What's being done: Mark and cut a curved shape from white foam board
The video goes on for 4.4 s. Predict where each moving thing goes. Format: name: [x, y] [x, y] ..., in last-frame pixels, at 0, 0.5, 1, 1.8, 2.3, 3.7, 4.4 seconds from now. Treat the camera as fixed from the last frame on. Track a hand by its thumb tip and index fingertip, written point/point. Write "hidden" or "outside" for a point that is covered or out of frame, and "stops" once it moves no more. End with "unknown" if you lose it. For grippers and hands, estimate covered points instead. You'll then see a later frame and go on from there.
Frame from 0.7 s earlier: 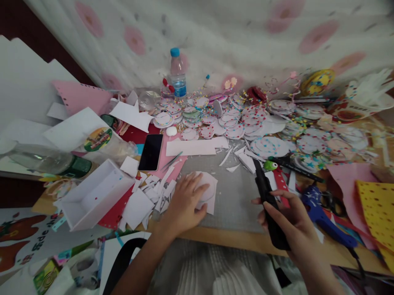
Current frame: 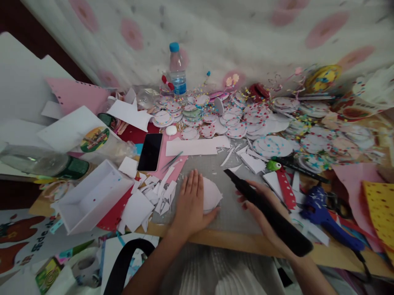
black utility knife: [268, 211] [251, 215] [258, 218] [259, 228] [259, 190] [252, 175] [263, 200]
left hand: [217, 208]/[203, 175] [217, 207]/[203, 175] [217, 206]/[202, 175] [219, 205]/[203, 175] [222, 219]/[206, 176] [230, 211]/[206, 175] [232, 219]/[210, 177]
right hand: [248, 201]/[249, 184] [237, 209]/[223, 191] [244, 213]/[227, 194] [241, 219]/[230, 197] [236, 185]/[243, 200] [224, 169]/[236, 184] [239, 188]/[247, 204]

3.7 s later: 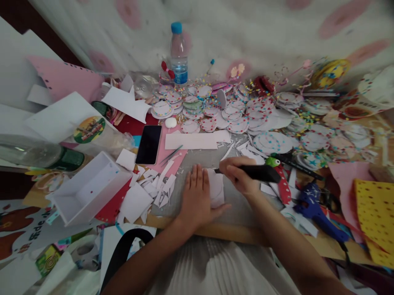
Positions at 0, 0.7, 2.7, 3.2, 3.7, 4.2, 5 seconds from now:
black utility knife: [254, 172] [264, 197] [267, 224] [274, 184] [273, 215] [273, 232] [316, 215]
right hand: [226, 165]/[237, 179] [240, 184]/[247, 200] [247, 206]/[248, 220] [248, 172]/[254, 190] [255, 200]/[256, 215] [254, 213]/[253, 226] [277, 193]/[285, 209]

